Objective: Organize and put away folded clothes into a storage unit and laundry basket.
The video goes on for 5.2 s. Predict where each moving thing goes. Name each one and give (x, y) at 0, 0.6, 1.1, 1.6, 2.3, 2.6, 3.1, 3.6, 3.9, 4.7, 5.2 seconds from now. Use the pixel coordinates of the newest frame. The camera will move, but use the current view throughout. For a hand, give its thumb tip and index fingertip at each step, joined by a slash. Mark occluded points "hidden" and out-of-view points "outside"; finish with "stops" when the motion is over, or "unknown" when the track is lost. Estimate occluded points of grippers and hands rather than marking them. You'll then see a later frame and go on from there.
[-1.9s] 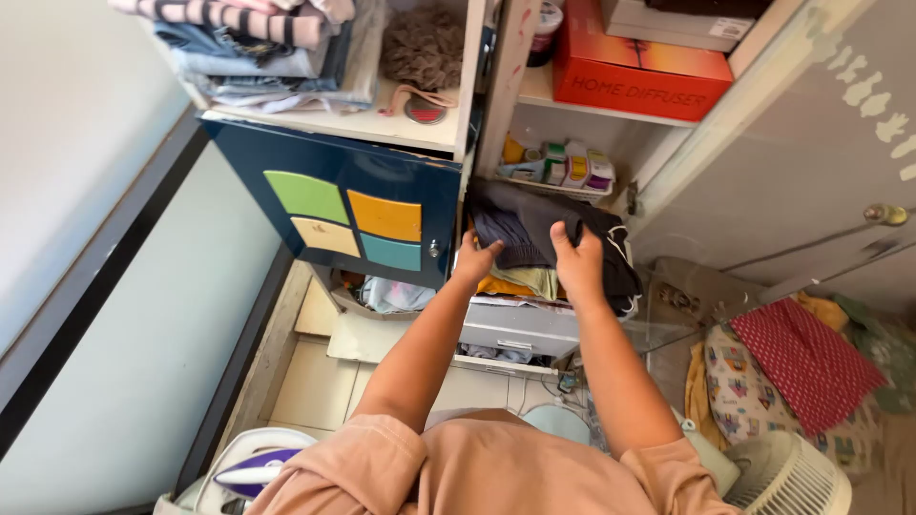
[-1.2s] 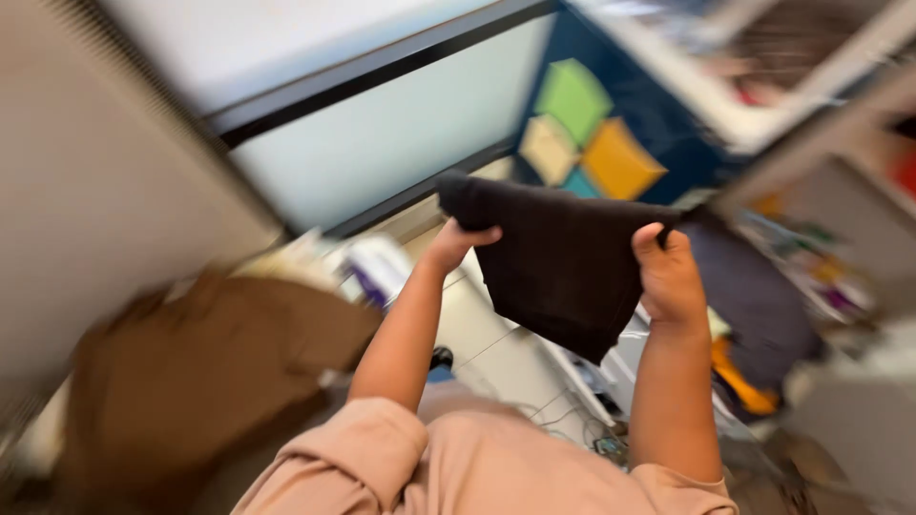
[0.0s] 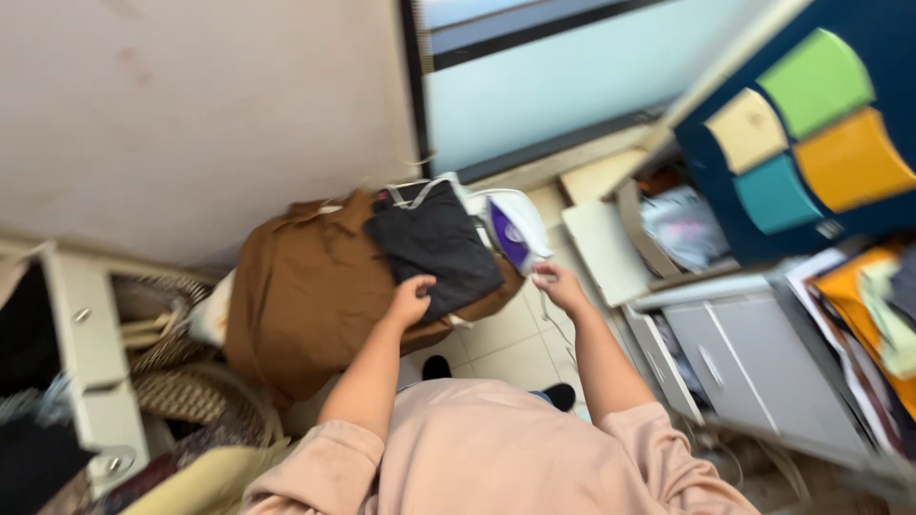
slate blue folded shorts: (906, 283) (906, 283) (906, 283) outside outside outside (803, 240) (587, 240) (500, 236) (432, 227) (432, 227)
light green folded garment: (890, 318) (890, 318) (890, 318) (890, 318) outside (913, 197) (735, 236) (540, 288) (456, 318) (392, 239) (341, 256)
left hand: (429, 297)/(440, 278) (705, 262)/(712, 250) (787, 270)/(792, 255) (844, 245)/(826, 237) (891, 265)/(889, 261) (808, 197)/(813, 189) (689, 230)/(692, 221) (512, 267)/(507, 265) (430, 307)/(416, 304) (389, 243)/(382, 238) (345, 265)/(330, 258)
right hand: (532, 280)/(532, 268) (819, 273)/(843, 264) (847, 247)/(908, 238) outside outside outside (874, 226)/(861, 211) (625, 230)/(611, 226) (527, 208)/(515, 202) (475, 263)/(471, 240) (438, 280)/(433, 265)

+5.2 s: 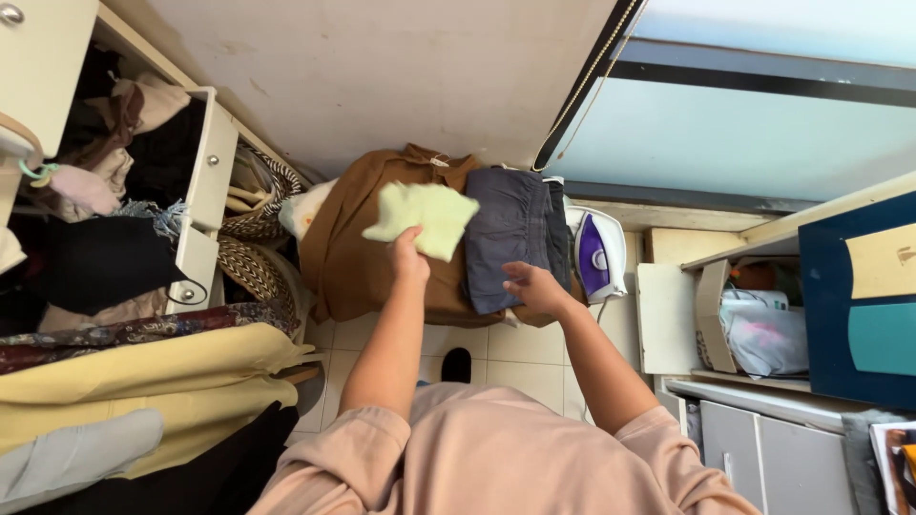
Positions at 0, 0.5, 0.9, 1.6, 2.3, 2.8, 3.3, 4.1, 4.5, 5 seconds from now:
light green folded garment: (424, 217) (450, 203) stops
orange folded shirt: (909, 461) (909, 461) (909, 461) outside outside outside outside outside outside outside
light grey folded cloth: hidden hidden hidden outside outside (907, 360) (909, 400) (885, 387) (897, 400) (901, 404)
left hand: (418, 226)/(404, 212) (527, 255)/(524, 256) (719, 328)/(712, 327) (870, 396)/(865, 392) outside outside (912, 378)/(908, 358) (892, 373)/(887, 352) (900, 386)/outside outside/(911, 397)
right hand: (505, 284)/(504, 267) (586, 304)/(591, 286) (779, 390)/(799, 386) outside outside outside outside outside (904, 426)/outside outside

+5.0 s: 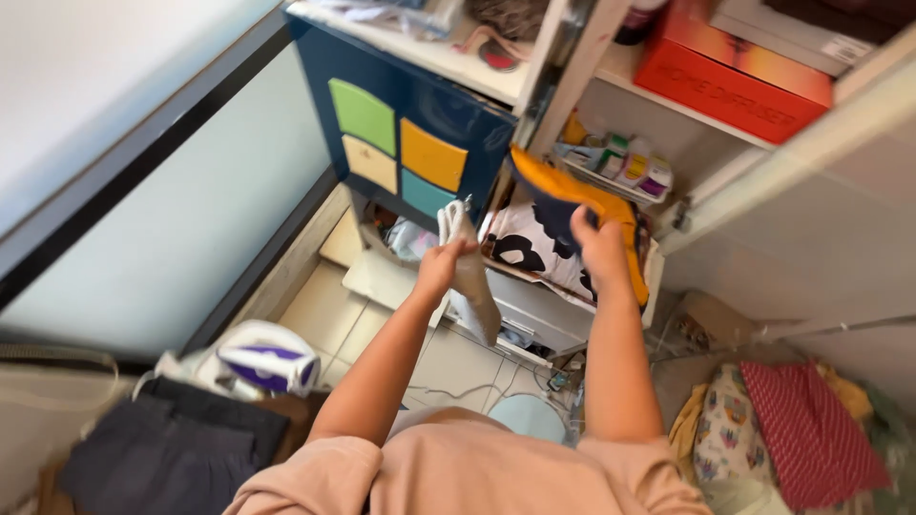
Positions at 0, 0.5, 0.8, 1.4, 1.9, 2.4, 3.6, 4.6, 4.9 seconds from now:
orange folded shirt: (590, 203) (326, 332) (232, 418) outside (113, 490) (121, 502) stops
light grey folded cloth: (469, 272) (333, 405) (272, 486) outside outside outside outside outside outside
navy folded shirt: (555, 212) (351, 413) (295, 480) (194, 507) (266, 483) (152, 424) stops
left hand: (461, 242)/(475, 249) (321, 332)/(318, 331) (190, 429)/(250, 391) outside outside outside outside outside (239, 459)/(235, 443)
right hand: (576, 208)/(570, 211) (325, 354)/(320, 335) (223, 491)/(229, 418) outside outside/(198, 511) outside outside outside (258, 447)/(259, 430)

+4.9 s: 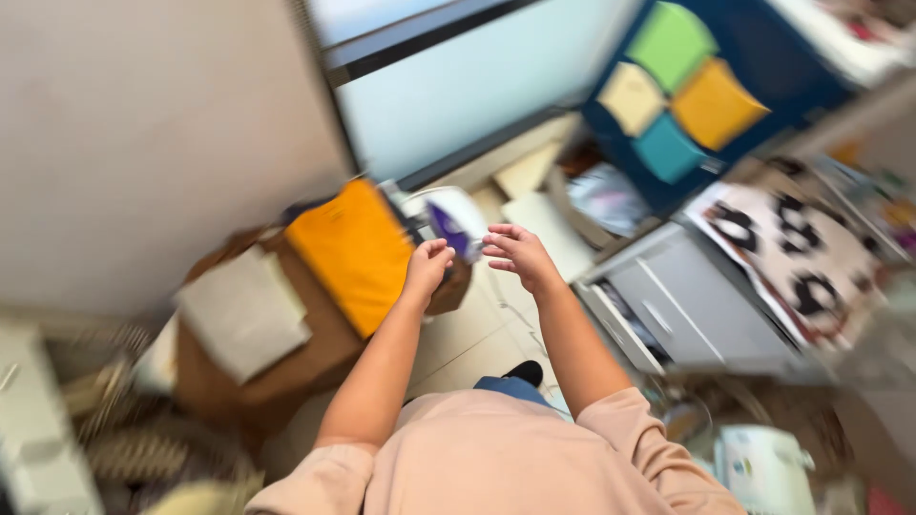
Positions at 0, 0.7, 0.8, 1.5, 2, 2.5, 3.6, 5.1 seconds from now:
black and white floral garment: (787, 243) (787, 243) (787, 243) (800, 202) (830, 202) (749, 187) (397, 244) (221, 269)
left hand: (453, 249)/(447, 241) (633, 224)/(629, 221) (638, 220)/(633, 217) (698, 195)/(687, 209) (735, 190)/(728, 218) (698, 142)/(744, 158) (364, 255)/(372, 229) (530, 205)/(531, 209)
right hand: (493, 236)/(489, 230) (693, 226)/(715, 205) (689, 231)/(717, 199) (759, 214)/(744, 218) (788, 210)/(778, 216) (752, 173)/(724, 177) (442, 232)/(433, 238) (593, 221)/(596, 214)

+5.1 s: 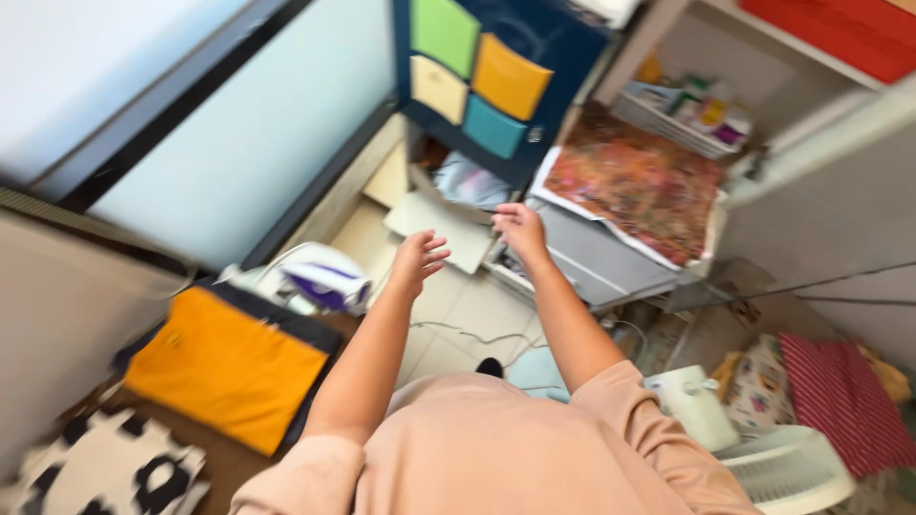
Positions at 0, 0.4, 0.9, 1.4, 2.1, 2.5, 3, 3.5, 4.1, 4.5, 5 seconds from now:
rust multicolored patterned garment: (633, 183) (633, 183) (663, 160) (661, 151) (530, 165) (383, 272) (203, 433) (148, 460) (118, 461) stops
white folded shirt with black garment: (587, 215) (587, 215) (587, 215) (587, 215) (587, 215) (587, 215) (587, 215) (587, 215) (587, 215) (587, 215) (633, 178)
left hand: (428, 231)/(432, 230) (528, 183)/(529, 187) (558, 168)/(546, 169) (581, 148)/(576, 147) (468, 153)/(433, 135) (305, 299)/(296, 279) (75, 490)/(58, 493) outside (319, 312)/(317, 306) (463, 233)/(462, 226) (515, 186)/(517, 183)
right hand: (495, 218)/(497, 208) (559, 184)/(577, 147) (648, 128)/(639, 140) (626, 135)/(623, 135) (562, 123)/(538, 120) (399, 220)/(380, 222) (171, 361)/(157, 362) (273, 406)/(253, 407) (387, 284)/(383, 273) (535, 203)/(543, 187) (557, 170)/(562, 155)

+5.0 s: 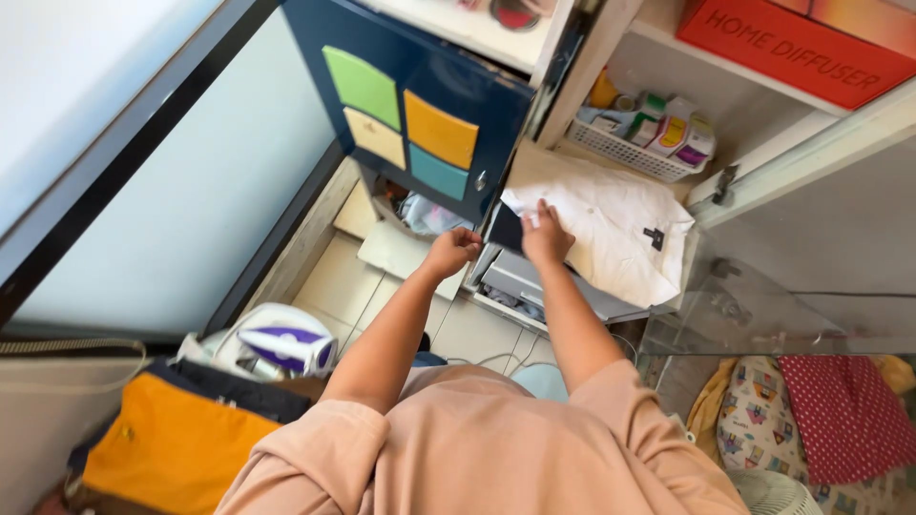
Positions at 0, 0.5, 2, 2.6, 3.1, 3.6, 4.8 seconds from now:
white folded shirt with black garment: (604, 226) (599, 189) (341, 345) (119, 444) (185, 432) stops
black folded garment: hidden hidden (565, 262) (565, 262) (565, 262) (565, 262) (452, 263)
left hand: (477, 246)/(479, 241) (519, 199)/(516, 203) (275, 400)/(253, 378) outside (248, 488)/(245, 470) (398, 309)/(400, 294) (423, 254)/(420, 233)
right hand: (522, 220)/(525, 203) (514, 213)/(529, 175) (385, 339)/(370, 317) (130, 423)/(113, 419) (328, 394)/(320, 386) (476, 270)/(476, 258) (487, 225)/(477, 217)

